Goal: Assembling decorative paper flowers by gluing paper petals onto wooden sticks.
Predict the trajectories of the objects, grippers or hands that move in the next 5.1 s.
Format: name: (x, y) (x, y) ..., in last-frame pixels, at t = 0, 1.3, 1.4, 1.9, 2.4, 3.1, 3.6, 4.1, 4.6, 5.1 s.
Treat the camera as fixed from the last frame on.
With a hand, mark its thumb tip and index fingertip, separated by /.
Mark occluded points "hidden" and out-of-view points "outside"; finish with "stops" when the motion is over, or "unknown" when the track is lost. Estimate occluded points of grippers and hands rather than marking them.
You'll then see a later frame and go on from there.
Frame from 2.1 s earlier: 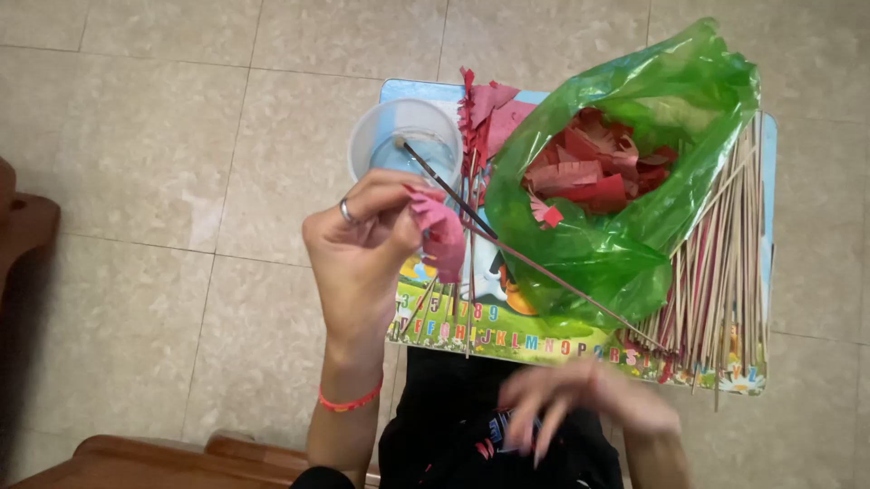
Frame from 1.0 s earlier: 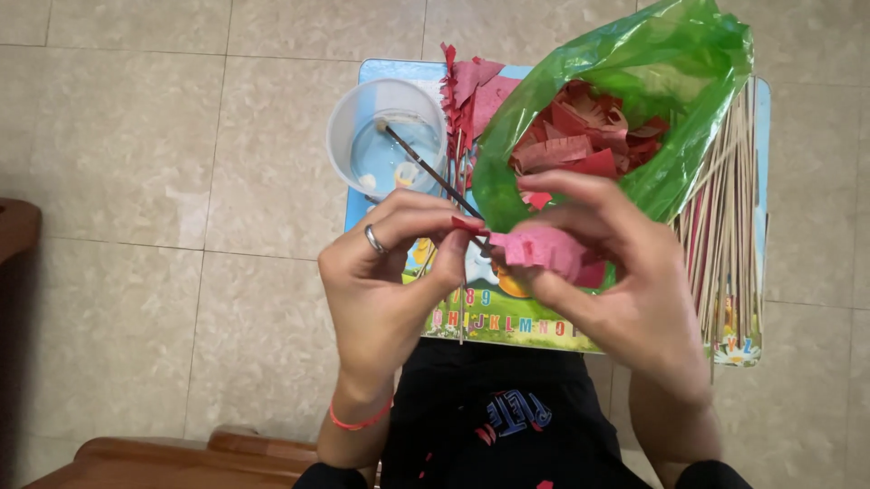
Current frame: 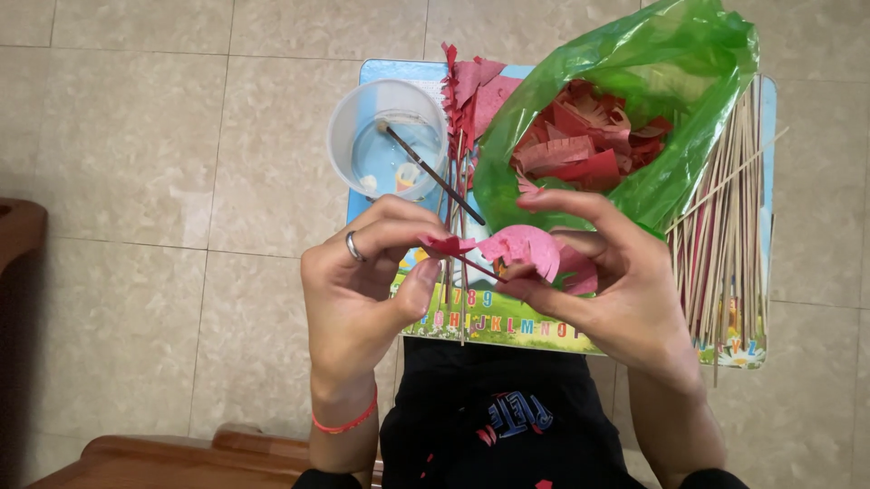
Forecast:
thin wooden stick: (498, 278) (557, 266) (559, 262) (529, 293) (534, 303) (515, 290) (530, 278) (514, 297) (515, 296) (519, 303)
pink-red fringed paper strip: (519, 251) (500, 211) (479, 228) (498, 310) (523, 361) (515, 341) (506, 280) (478, 244) (467, 239) (470, 244)
left hand: (437, 266)/(440, 238) (453, 276)/(451, 243) (456, 278)/(450, 244) (478, 336)/(486, 301) (474, 368)/(505, 345) (489, 369)/(472, 337) (483, 320)/(466, 292) (471, 259)/(461, 250) (464, 252)/(455, 242) (470, 256)/(458, 245)
right hand: (514, 292)/(532, 196) (503, 376)/(549, 373) (472, 325)/(511, 308) (510, 314)/(518, 197) (523, 311)/(521, 254) (533, 300)/(523, 245) (518, 293)/(522, 226) (534, 297)/(550, 200) (512, 305)/(550, 247) (507, 304)/(556, 245)

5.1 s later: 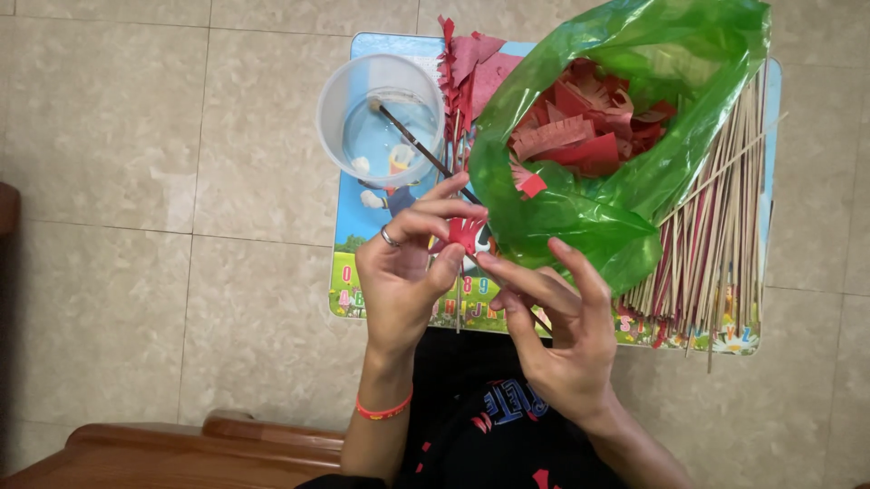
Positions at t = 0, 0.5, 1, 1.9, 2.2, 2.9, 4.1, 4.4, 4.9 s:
thin wooden stick: (517, 299) (497, 310) (505, 309) (522, 290) (517, 284) (520, 279) (518, 284) (531, 321) (528, 308)
pink-red fringed paper strip: (465, 236) (456, 264) (462, 268) (473, 267) (483, 274) (481, 271) (472, 267) (455, 275) (458, 279)
left hand: (465, 249)/(453, 238) (458, 275)/(443, 261) (472, 289)/(450, 272) (473, 269)/(447, 217) (478, 272)/(442, 216) (483, 278)/(429, 211) (496, 270)/(484, 255) (482, 281)/(470, 265) (489, 283)/(481, 272)
right hand: (504, 298)/(556, 238) (510, 318)/(561, 237) (519, 320)/(571, 236) (528, 293)/(595, 214) (526, 291)/(603, 212) (525, 286)/(603, 213) (529, 292)/(610, 221) (577, 287)/(540, 248) (545, 305)/(536, 264)

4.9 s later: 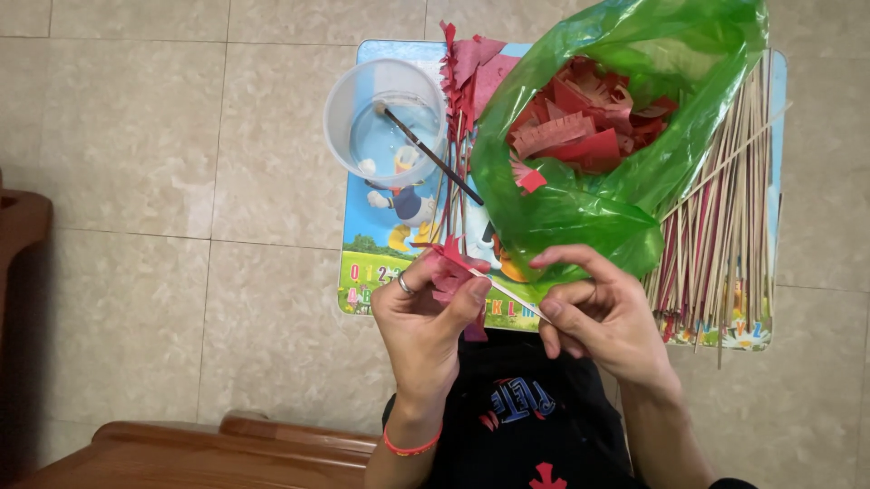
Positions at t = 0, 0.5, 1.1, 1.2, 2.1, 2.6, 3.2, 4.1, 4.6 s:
thin wooden stick: (526, 304) (524, 298) (519, 289) (517, 292) (517, 289) (523, 285) (519, 287) (517, 279) (512, 284)
pink-red fringed paper strip: (455, 276) (450, 276) (448, 264) (447, 269) (446, 255) (453, 253) (453, 248) (450, 237) (450, 240)
left hand: (486, 280)/(478, 269) (480, 281)/(471, 270) (480, 266)/(475, 253) (477, 267)/(472, 257) (474, 267)/(471, 262) (484, 266)/(481, 266) (487, 263)/(482, 257) (482, 259)/(475, 253) (483, 266)/(473, 258)
right hand: (545, 302)/(536, 262) (546, 302)/(550, 246) (538, 298)/(596, 256) (537, 304)/(582, 252) (541, 309)/(531, 265) (540, 306)/(549, 252) (553, 307)/(547, 260) (538, 307)/(589, 263) (550, 307)/(569, 252)

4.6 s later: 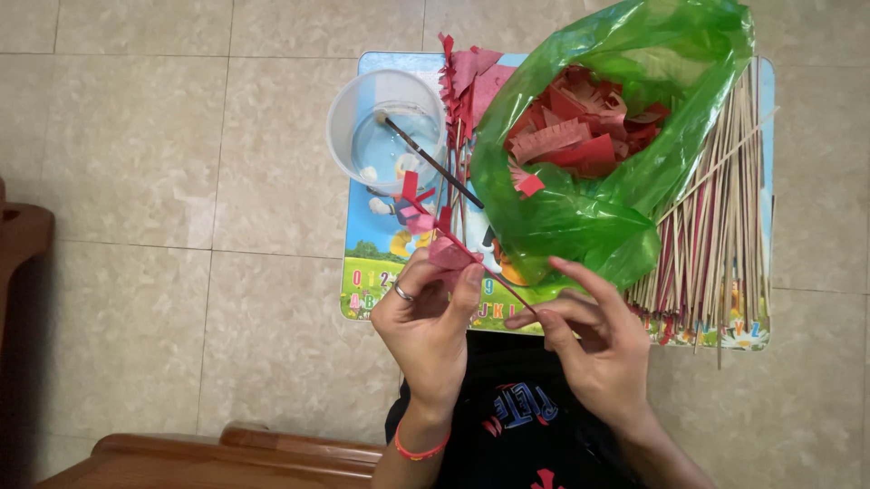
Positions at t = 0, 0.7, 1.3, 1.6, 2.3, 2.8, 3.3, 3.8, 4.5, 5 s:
thin wooden stick: (508, 288) (514, 278) (514, 277) (515, 280) (515, 282) (519, 288) (513, 267) (512, 258) (512, 266) (517, 258)
pink-red fringed paper strip: (447, 244) (456, 237) (453, 238) (456, 243) (465, 246) (460, 258) (464, 217) (469, 215) (467, 212) (475, 196)
left hand: (480, 270)/(470, 262) (475, 270)/(455, 241) (483, 273)/(447, 234) (488, 274)/(435, 226) (491, 281)/(439, 234) (502, 286)/(452, 236) (492, 255)/(436, 200) (496, 256)/(437, 193) (492, 255)/(424, 193) (500, 257)/(437, 198)
right hand: (547, 311)/(564, 256) (548, 311)/(569, 252) (544, 307)/(594, 236) (539, 305)/(594, 231) (539, 307)/(580, 238) (539, 308)/(580, 240) (539, 291)/(533, 246) (537, 285)/(545, 237) (538, 276)/(522, 237) (540, 283)/(530, 245)

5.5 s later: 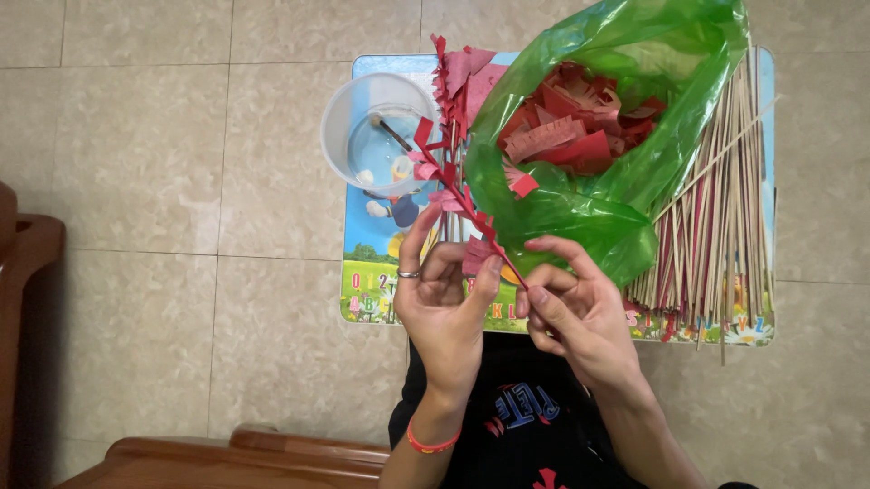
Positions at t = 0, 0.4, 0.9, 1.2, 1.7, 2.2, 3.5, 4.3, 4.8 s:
thin wooden stick: (510, 265) (511, 262) (516, 264) (515, 264) (510, 266) (510, 253) (499, 245) (462, 252) (458, 256)
pink-red fringed paper strip: (464, 204) (467, 202) (475, 204) (462, 218) (463, 194) (474, 175) (484, 156) (402, 168) (400, 166)
left hand: (498, 262)/(435, 205) (501, 260)/(438, 203) (505, 265)/(441, 204) (501, 265)/(435, 211) (501, 263)/(440, 209) (507, 265)/(488, 231) (504, 260)/(488, 232) (462, 263)/(449, 237) (462, 258)/(456, 239)
right hand: (536, 291)/(530, 247) (543, 295)/(535, 247) (533, 288)/(557, 228) (529, 282)/(569, 226) (529, 285)/(543, 226) (523, 278)/(570, 210) (483, 327)/(496, 245) (495, 304)/(521, 237) (489, 310)/(525, 242)

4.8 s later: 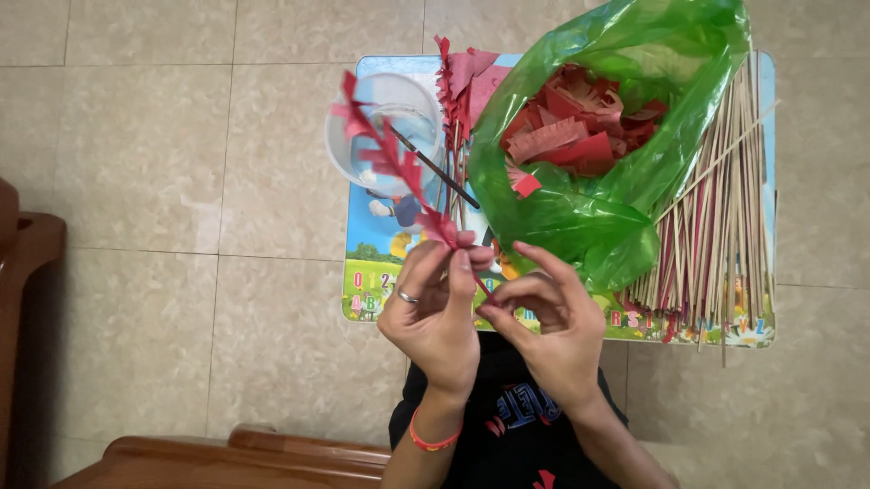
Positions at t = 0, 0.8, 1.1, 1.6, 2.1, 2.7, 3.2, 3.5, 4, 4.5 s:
thin wooden stick: (459, 254) (466, 249) (467, 245) (471, 244) (474, 244) (493, 212) (456, 199) stops
pink-red fringed paper strip: (401, 163) (410, 156) (411, 157) (418, 163) (430, 166) (487, 93) (462, 99) stops
left hand: (464, 256)/(458, 236) (466, 255)/(463, 235) (466, 249)/(461, 229) (462, 244)/(462, 230) (465, 246)/(472, 232) (458, 241)/(471, 218) (409, 276)/(420, 262) (418, 267)/(429, 261) (528, 290)/(533, 276) (548, 297)/(550, 285)
right hand: (490, 308)/(526, 240) (498, 307)/(528, 238) (495, 298)/(551, 245) (499, 295)/(552, 255) (495, 299)/(542, 251) (490, 241)/(521, 198) (463, 193)/(501, 148) (721, 212)/(704, 212) (722, 183)/(727, 156) (719, 160)/(728, 159)

